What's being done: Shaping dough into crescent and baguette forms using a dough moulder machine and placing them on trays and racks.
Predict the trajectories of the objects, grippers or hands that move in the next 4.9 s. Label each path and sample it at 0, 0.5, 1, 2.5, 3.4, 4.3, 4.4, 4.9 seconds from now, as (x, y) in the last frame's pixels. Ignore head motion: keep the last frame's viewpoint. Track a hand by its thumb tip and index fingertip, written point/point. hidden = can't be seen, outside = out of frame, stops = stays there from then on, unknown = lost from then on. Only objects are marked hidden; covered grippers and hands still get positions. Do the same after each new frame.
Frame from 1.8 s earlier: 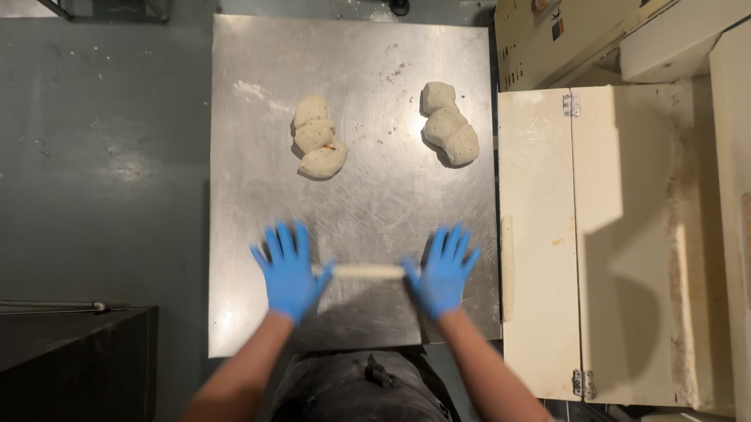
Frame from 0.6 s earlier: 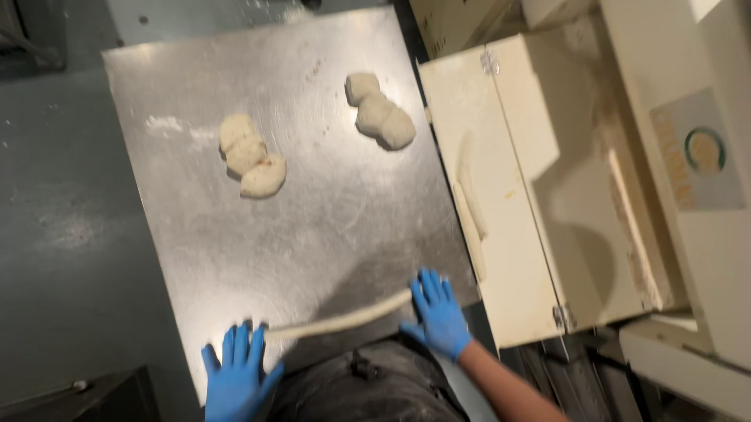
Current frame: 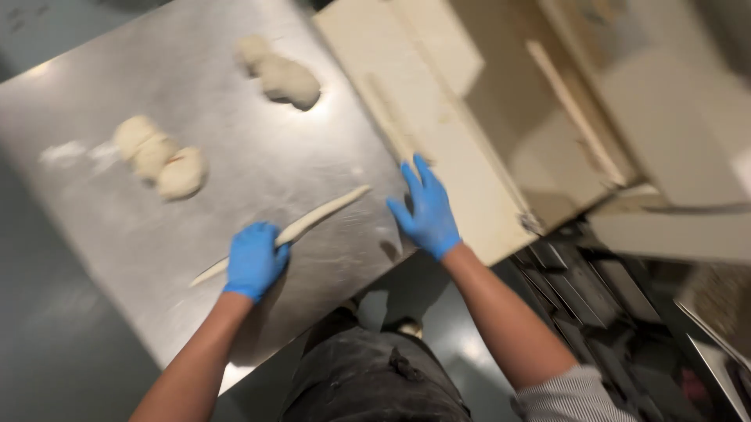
tapered dough rope: (283, 237) (403, 265) outside outside outside outside stops
left hand: (291, 250)/(277, 231) (387, 279)/(389, 266) outside outside outside (624, 416)/(613, 400) outside/(564, 408) (404, 377)/(388, 356)
right hand: (391, 203)/(407, 164) outside outside outside outside (683, 382)/(686, 380) (641, 371)/(637, 363) (447, 182)/(445, 168)

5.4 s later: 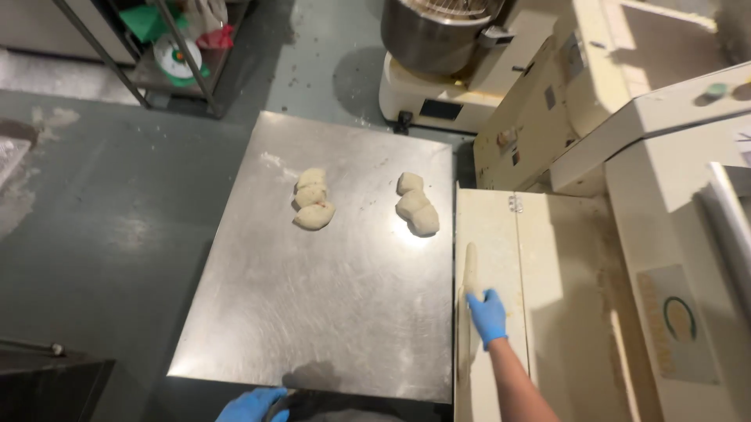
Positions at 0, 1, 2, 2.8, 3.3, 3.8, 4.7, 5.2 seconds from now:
tapered dough rope: (472, 281) (341, 343) (357, 269) (365, 283) (385, 333) outside outside outside
left hand: (285, 412)/(289, 387) (326, 400)/(340, 363) (318, 261)/(286, 233) (335, 281)/(336, 246) (371, 328)/(368, 314) outside outside outside
right hand: (467, 292)/(480, 293) (350, 390)/(364, 349) (389, 264)/(419, 237) (410, 262)/(439, 251) outside outside outside outside

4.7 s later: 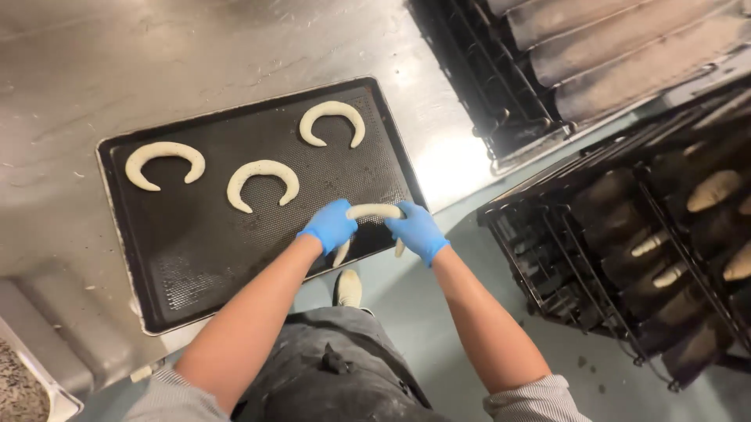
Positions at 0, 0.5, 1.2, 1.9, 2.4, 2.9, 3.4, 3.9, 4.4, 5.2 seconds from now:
tapered dough rope: (374, 211) (369, 203) (365, 201) (364, 197) stops
left hand: (352, 226)/(348, 221) (345, 240)/(346, 236) (354, 243)/(354, 238) (352, 214)/(336, 190) outside outside outside outside outside outside
right hand: (386, 224)/(387, 217) (410, 228)/(396, 223) (401, 225)/(390, 218) (384, 199)/(387, 186) (207, 379)/(213, 374) outside outside outside outside outside

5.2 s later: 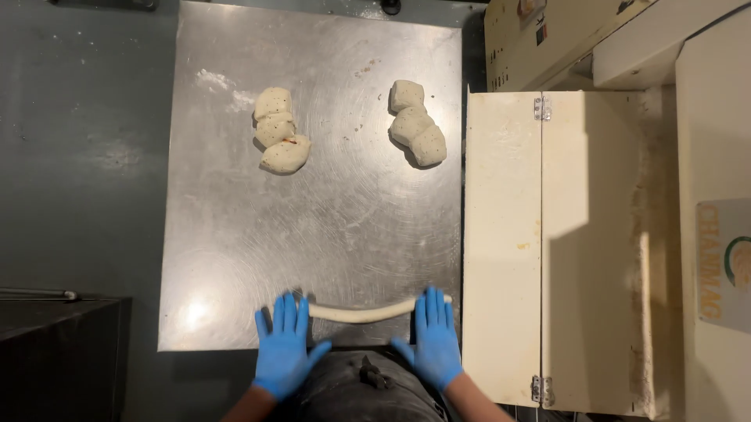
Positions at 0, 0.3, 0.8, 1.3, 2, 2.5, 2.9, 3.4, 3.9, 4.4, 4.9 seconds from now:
tapered dough rope: (361, 315) (360, 242) (347, 303) (363, 253) outside outside outside outside outside outside outside
left hand: (326, 332)/(296, 288) (310, 218)/(264, 190) (308, 308)/(285, 257) (357, 257)/(352, 242) outside outside outside outside outside outside outside
right hand: (390, 327)/(423, 285) (404, 218)/(442, 188) (398, 290)/(431, 246) (459, 288)/(493, 271) outside outside outside outside outside outside outside

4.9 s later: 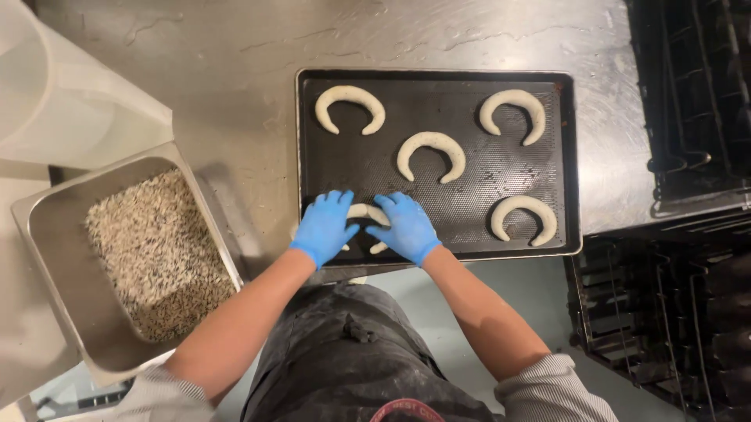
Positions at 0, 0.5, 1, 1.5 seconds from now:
tapered dough rope: (431, 140) (432, 144) (486, 203) outside
tapered dough rope: (523, 203) (529, 210) (542, 321) outside
tapered dough rope: (365, 211) (357, 212) (376, 240) (707, 311)
black perforated baking tray: (437, 166) (424, 178) (454, 212) outside
left hand: (352, 229)/(348, 201) (299, 215)/(291, 210) unknown
right hand: (377, 225)/(382, 202) (570, 211)/(570, 213) (616, 350)/(578, 352) outside

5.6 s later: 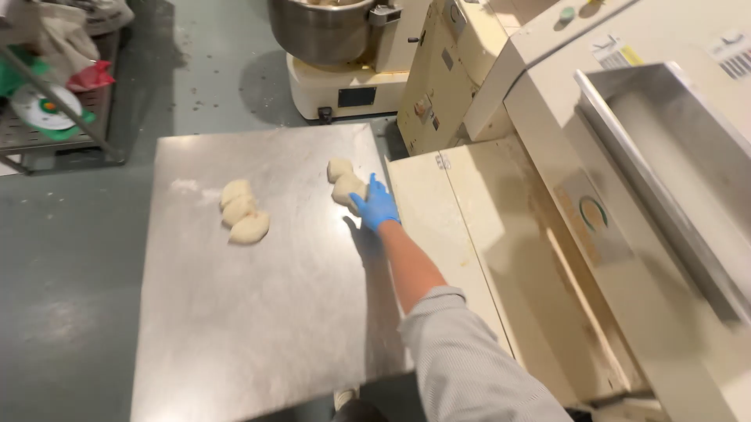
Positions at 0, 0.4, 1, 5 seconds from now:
clump of greyish dough pieces: (349, 188) (333, 196) (717, 145) hidden
right hand: (352, 199)/(375, 175) (331, 181)/(333, 181) (711, 159)/(721, 154) outside

